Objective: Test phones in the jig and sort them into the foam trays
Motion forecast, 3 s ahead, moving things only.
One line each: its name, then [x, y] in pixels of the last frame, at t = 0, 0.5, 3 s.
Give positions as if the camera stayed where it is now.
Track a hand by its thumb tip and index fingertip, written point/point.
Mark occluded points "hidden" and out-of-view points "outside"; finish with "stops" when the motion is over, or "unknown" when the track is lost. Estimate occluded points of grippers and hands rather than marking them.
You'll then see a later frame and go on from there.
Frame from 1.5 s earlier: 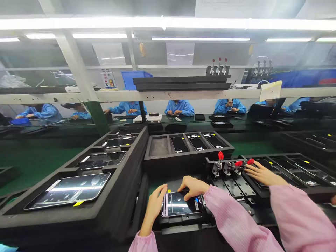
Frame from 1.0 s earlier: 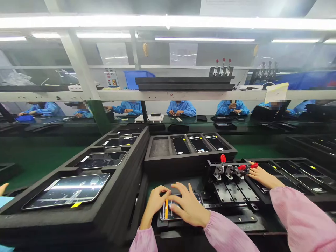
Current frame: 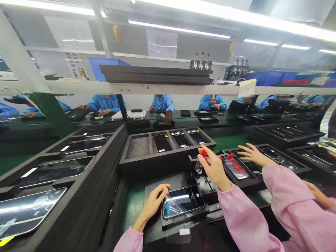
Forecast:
black sliding phone cradle: [183, 209] [187, 208] [186, 200]
red-handled toggle clamp: [202, 157] [203, 165] [203, 156]
left hand: [167, 189]/[168, 196] [171, 187]/[172, 194] [167, 140]/[164, 136]
right hand: [201, 158]/[201, 146] [212, 174]/[208, 161] unknown

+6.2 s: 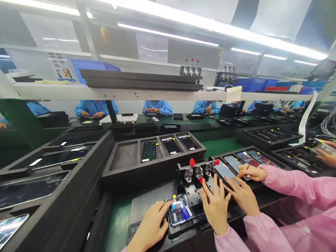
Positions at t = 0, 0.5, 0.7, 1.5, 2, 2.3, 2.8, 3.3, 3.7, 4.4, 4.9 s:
smartphone with yellow tab: [182, 210] [179, 208] [179, 208] [179, 208] [179, 208] [179, 208] [180, 210] [185, 207] [192, 208] stops
black sliding phone cradle: [186, 218] [181, 210] [181, 210] [181, 210] [181, 210] [181, 210] [185, 220] [189, 217] [195, 218] [197, 214] [197, 214]
red-handled toggle clamp: [201, 177] [200, 176] [200, 176] [200, 176] [200, 176] [200, 176] [200, 175] [205, 168] stops
red-handled toggle clamp: [214, 165] [214, 165] [214, 165] [214, 165] [214, 165] [214, 165] [214, 165] [216, 164] [216, 177] [210, 174] [210, 174]
left hand: [162, 220]/[175, 203] [163, 155]/[167, 147] [167, 144]/[166, 139] [164, 142]/[164, 139] [162, 138]/[163, 129] [162, 162]/[164, 150] [171, 234]/[170, 198] [177, 222]/[177, 196] [184, 224]/[183, 198] [172, 172]/[174, 165] [182, 138]/[182, 136]

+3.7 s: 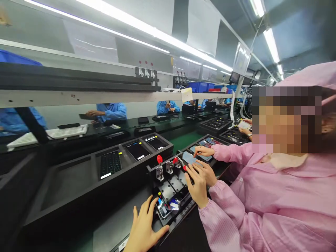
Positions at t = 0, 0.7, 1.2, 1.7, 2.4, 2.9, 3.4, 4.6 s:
smartphone with yellow tab: [167, 205] [167, 203] [167, 203] [167, 203] [167, 203] [167, 203] [170, 205] outside
black sliding phone cradle: [171, 212] [171, 208] [171, 208] [171, 208] [171, 208] [171, 208] [173, 209] outside
red-handled toggle clamp: [182, 167] [178, 166] [178, 166] [178, 166] [178, 166] [178, 166] [180, 159] [180, 159]
left hand: [162, 224]/[158, 199] [140, 178]/[142, 170] [147, 141]/[147, 139] [145, 140]/[147, 139] [145, 137]/[146, 133] [146, 207]/[140, 195] [165, 227]/[156, 189] outside
right hand: [185, 172]/[183, 166] [196, 172]/[189, 172] [197, 172]/[188, 171] [198, 172]/[189, 171] [197, 172]/[189, 170] [176, 169]/[180, 173] [191, 161]/[193, 162] [141, 225]/[124, 217]

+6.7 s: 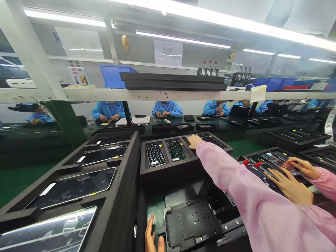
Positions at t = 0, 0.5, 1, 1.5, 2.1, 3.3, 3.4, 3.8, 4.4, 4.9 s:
smartphone with yellow tab: [195, 146] [181, 183] [189, 219] [192, 219] [211, 212] [214, 211] stops
black sliding phone cradle: [190, 225] [190, 225] [190, 225] [190, 225] [215, 220] stops
red-handled toggle clamp: [227, 164] [227, 164] [227, 164] [227, 164] [227, 163] [225, 178] stops
left hand: [156, 232]/[150, 218] [156, 221]/[157, 210] [164, 213]/[167, 205] [178, 203]/[180, 207] [200, 199]/[201, 208] [197, 199]/[195, 192] [197, 199]/[195, 192] [195, 199]/[194, 192] [195, 198]/[194, 193] [197, 200]/[196, 193]
right hand: [187, 144]/[189, 140] [198, 188]/[187, 183] [208, 236]/[197, 229] [210, 248]/[201, 228] [228, 159]/[224, 151] [255, 208]/[251, 202] [254, 206]/[250, 202] [251, 204]/[247, 200] [248, 201]/[245, 198] [235, 185]/[235, 190]

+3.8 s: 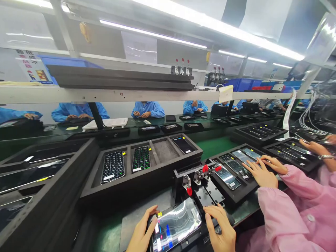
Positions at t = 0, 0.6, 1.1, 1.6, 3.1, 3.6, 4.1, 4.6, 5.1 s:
black sliding phone cradle: [178, 235] [179, 236] [180, 236] [180, 236] [179, 238] [186, 231] stops
red-handled toggle clamp: [188, 188] [188, 188] [188, 188] [188, 186] [188, 171] stops
red-handled toggle clamp: [203, 172] [203, 172] [203, 172] [203, 172] [203, 172] [204, 181] [200, 181] stops
left hand: [155, 217]/[157, 208] [155, 217]/[157, 208] [156, 220]/[158, 209] [156, 221]/[158, 209] outside/[161, 220] outside/[173, 213] outside/[170, 212] outside/[170, 210] outside/[170, 211]
right hand: [210, 217]/[206, 213] [209, 212]/[206, 210] [196, 197]/[197, 201] [187, 192]/[192, 199] [216, 188]/[213, 191] [210, 189]/[207, 186] [202, 187]/[203, 185] [197, 188]/[204, 191] [198, 187]/[204, 191]

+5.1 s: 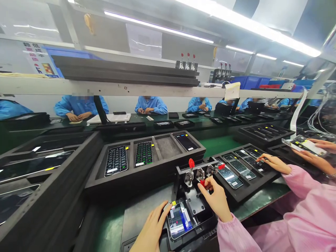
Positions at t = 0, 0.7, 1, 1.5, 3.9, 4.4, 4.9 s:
red-handled toggle clamp: [202, 180] [202, 179] [202, 180] [202, 180] [206, 171] stops
red-handled toggle clamp: [218, 168] [218, 168] [218, 168] [218, 168] [218, 168] [212, 169] [211, 172]

